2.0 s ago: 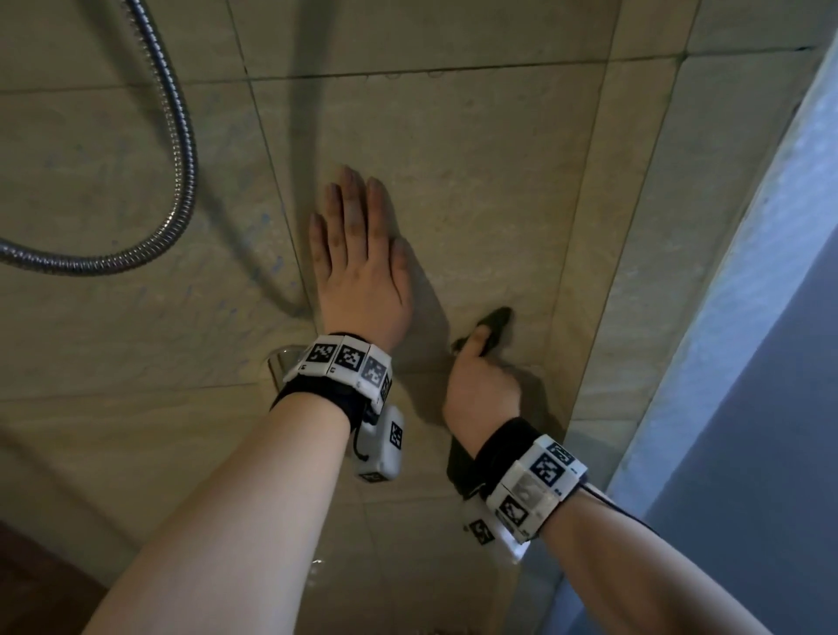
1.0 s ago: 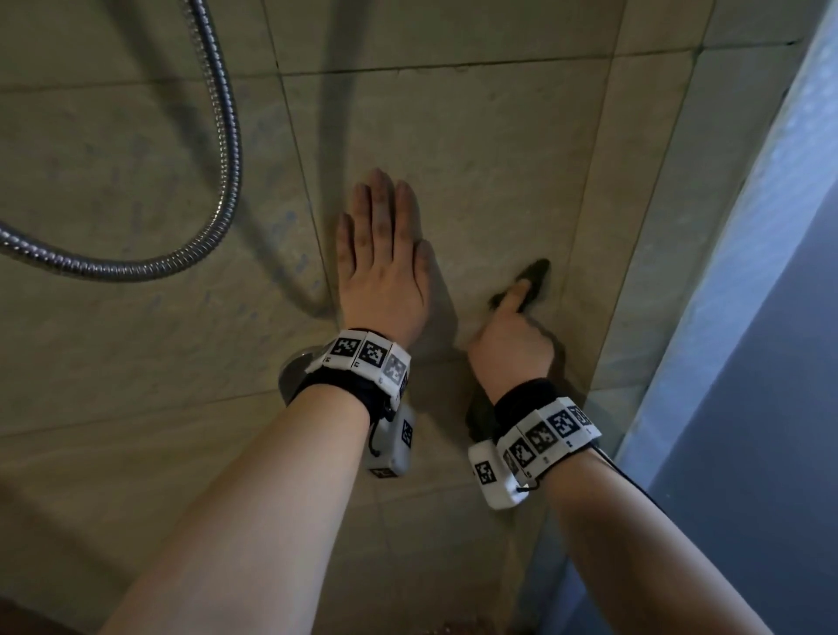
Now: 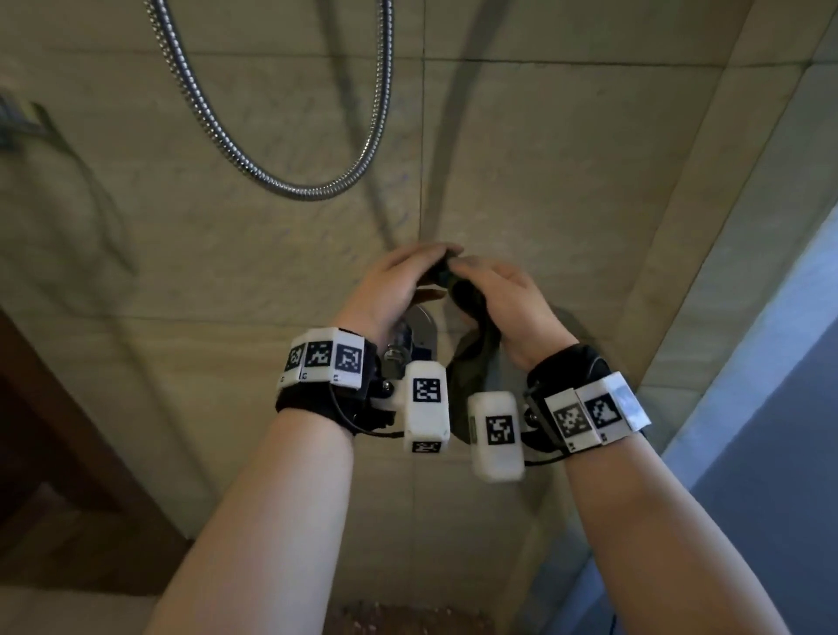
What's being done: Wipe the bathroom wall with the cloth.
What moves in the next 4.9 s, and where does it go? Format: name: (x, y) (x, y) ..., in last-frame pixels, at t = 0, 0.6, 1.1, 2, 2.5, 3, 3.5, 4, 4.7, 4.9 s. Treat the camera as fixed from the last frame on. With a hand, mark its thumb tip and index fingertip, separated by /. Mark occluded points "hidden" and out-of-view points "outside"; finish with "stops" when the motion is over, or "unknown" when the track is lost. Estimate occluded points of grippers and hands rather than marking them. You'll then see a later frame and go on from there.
dark green cloth: (471, 334) (398, 346) (365, 359) (409, 404) (390, 370) (315, 352) (379, 307) (412, 289) (414, 287) (378, 282)
left hand: (441, 247)/(462, 250) (389, 270)/(389, 289) (330, 253)/(328, 269) (412, 344)/(422, 343) (356, 273)/(385, 259) (313, 293)/(309, 302) (382, 334)/(388, 317) (408, 326)/(416, 310) (407, 323)/(412, 306) (382, 329)/(383, 300)
right hand: (455, 260)/(443, 271) (407, 288)/(416, 301) (393, 340)/(385, 331) (410, 306)/(398, 278) (428, 260)/(432, 224) (442, 244)/(489, 191) (452, 249)/(479, 207) stops

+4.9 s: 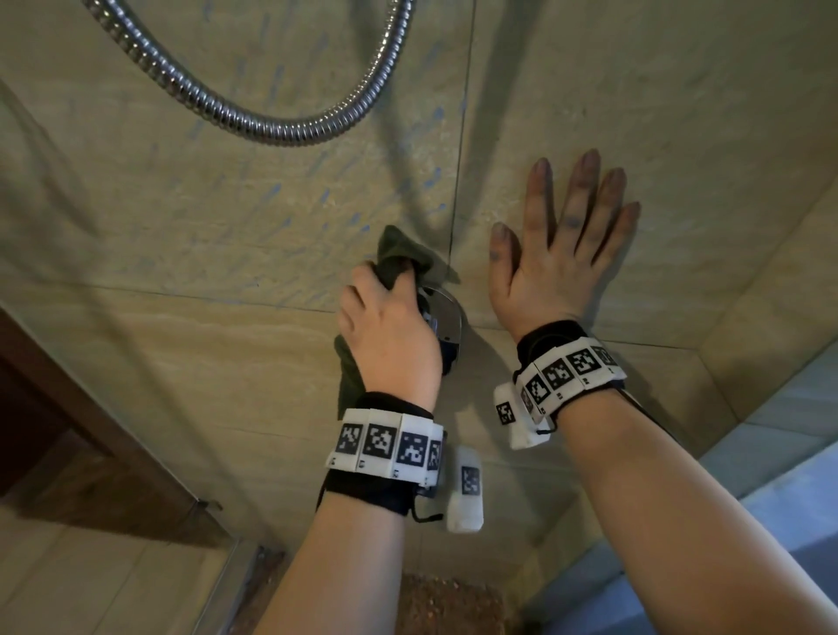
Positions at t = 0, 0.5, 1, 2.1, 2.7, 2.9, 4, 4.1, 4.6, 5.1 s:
dark green cloth: (397, 259) (421, 277) (388, 286) (356, 320) (347, 326) (359, 322) (355, 316) (321, 321) (305, 321) (289, 319)
left hand: (398, 320)/(401, 283) (417, 332)/(423, 301) (390, 344)/(391, 311) (345, 369)/(358, 335) (371, 374)/(361, 333) (346, 373)/(360, 341) (348, 374)/(357, 334) (338, 373)/(333, 332) (332, 363)/(318, 325) (305, 366)/(306, 326)
right hand: (503, 222)/(549, 165) (501, 222)/(548, 165) (502, 222)/(549, 165) (495, 243)/(533, 193) (494, 244)/(533, 194) (495, 244)/(532, 193) (494, 246)/(533, 194) (494, 249)/(531, 197) (497, 250)/(536, 202) (497, 187)/(559, 148)

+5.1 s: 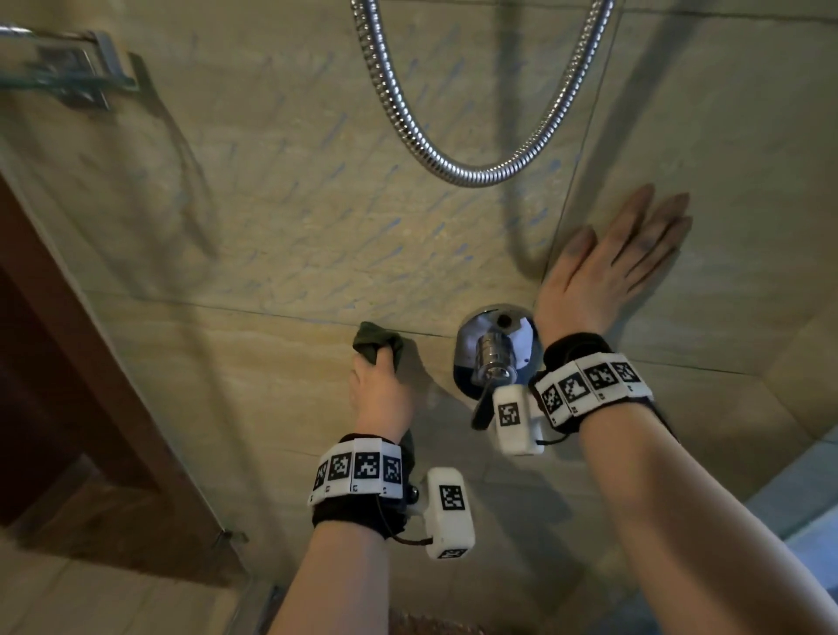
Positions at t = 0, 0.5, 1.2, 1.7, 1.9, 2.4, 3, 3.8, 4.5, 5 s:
dark green cloth: (375, 340) (416, 327) (369, 327) (384, 329) (375, 329) (435, 313) (470, 304) (402, 308) (424, 282) (407, 299)
left hand: (391, 384)/(387, 347) (416, 375)/(423, 331) (395, 363)/(378, 330) (400, 374)/(393, 338) (398, 373)/(393, 335) (430, 355)/(439, 324) (457, 360)/(468, 341) (430, 351)/(412, 312) (431, 333)/(429, 290) (437, 333)/(411, 297)
right hand: (597, 227)/(651, 196) (571, 249)/(632, 211) (567, 252)/(628, 212) (565, 253)/(624, 214) stops

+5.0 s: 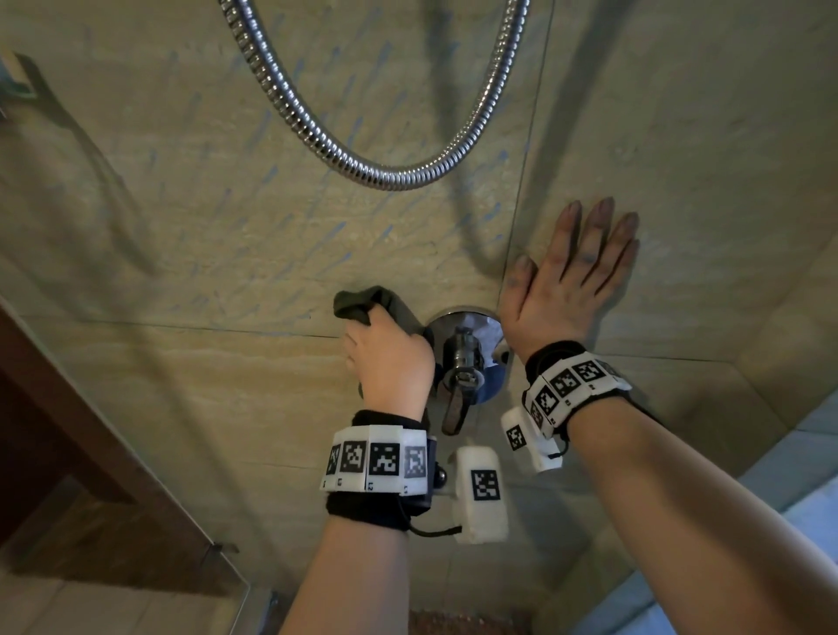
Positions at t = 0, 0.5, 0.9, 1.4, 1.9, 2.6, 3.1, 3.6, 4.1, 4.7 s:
dark green cloth: (365, 305) (450, 281) (401, 264) (424, 254) (406, 374) (394, 421) (425, 472) (397, 416) (401, 425) (398, 423)
left hand: (398, 340)/(371, 303) (439, 328)/(457, 313) (395, 328)/(404, 290) (407, 318)/(422, 290) (403, 301)/(405, 320) (398, 354)/(388, 390) (340, 354)/(358, 355) (382, 349)/(410, 361) (363, 343)/(392, 349) (315, 326)/(355, 329)
right hand: (526, 254)/(581, 208) (526, 252)/(579, 207) (527, 254)/(580, 208) (529, 254)/(580, 210) (527, 254)/(580, 209) (525, 255)/(580, 209) (525, 255)/(577, 210) (510, 277)/(516, 253) (414, 378)/(407, 370) (421, 361)/(416, 363)

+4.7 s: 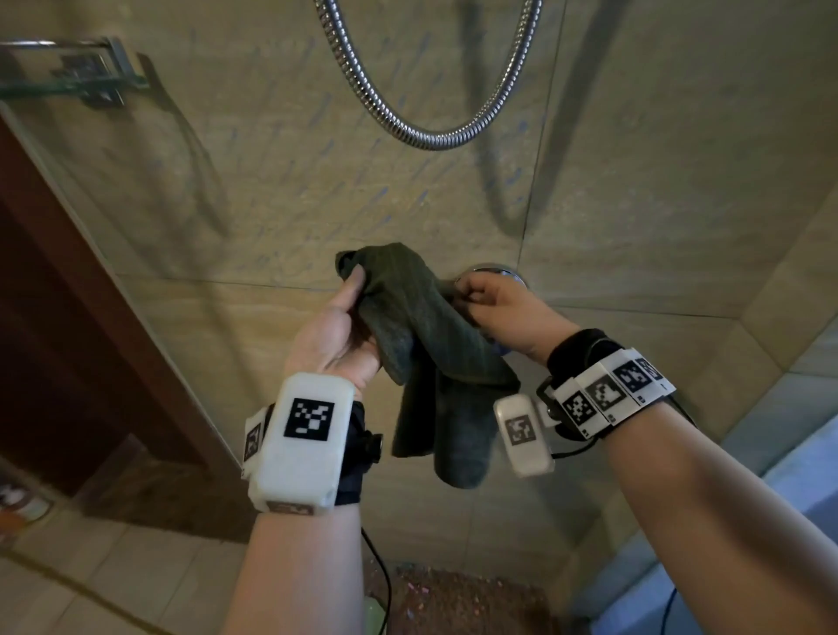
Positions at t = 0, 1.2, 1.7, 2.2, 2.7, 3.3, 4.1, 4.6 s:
dark green cloth: (429, 354) (428, 330) (426, 280) (488, 239) (462, 228) (449, 230) (514, 166) (539, 143)
left hand: (365, 269)/(395, 275) (374, 236)/(420, 226) (445, 261)/(400, 212) (470, 283)/(487, 244) (473, 284)/(471, 246) (468, 288)/(453, 249) (512, 227)/(510, 189) (538, 193)/(535, 142)
right hand: (449, 305)/(446, 305) (454, 250)/(450, 247) (610, 158)/(680, 89) (604, 163)/(656, 109) stops

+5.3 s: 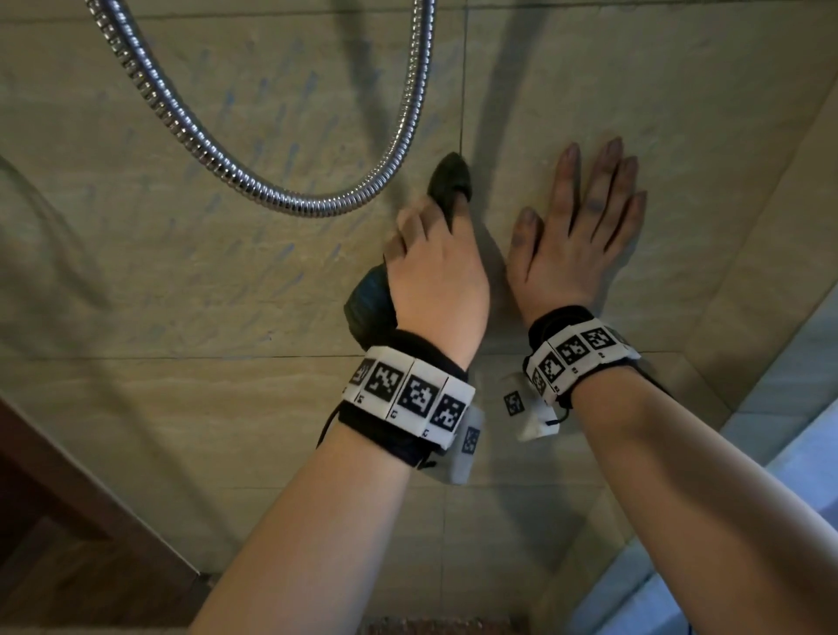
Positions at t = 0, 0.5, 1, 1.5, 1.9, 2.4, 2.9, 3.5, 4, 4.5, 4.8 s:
dark green cloth: (448, 183) (456, 178) (452, 180) (422, 180) (407, 139) (449, 24) (436, 30) (423, 32) (370, 224) (355, 19) (362, 156)
left hand: (456, 246)/(444, 181) (475, 233)/(456, 174) (475, 232)/(449, 183) (448, 238)/(424, 185) (434, 227)/(401, 169) (460, 125)/(437, 32) (462, 124)/(426, 35) (448, 130)/(416, 41) (410, 278)/(363, 236) (433, 89)/(399, 63) (415, 212)/(368, 177)
right hand: (535, 204)/(580, 153) (534, 204)/(579, 152) (533, 206)/(579, 152) (534, 207)/(580, 153) (534, 208)/(577, 155) (531, 210)/(579, 153) (529, 213)/(581, 153) (531, 129)/(568, 71) (522, 128)/(568, 51) (529, 120)/(570, 54) (521, 145)/(567, 76)

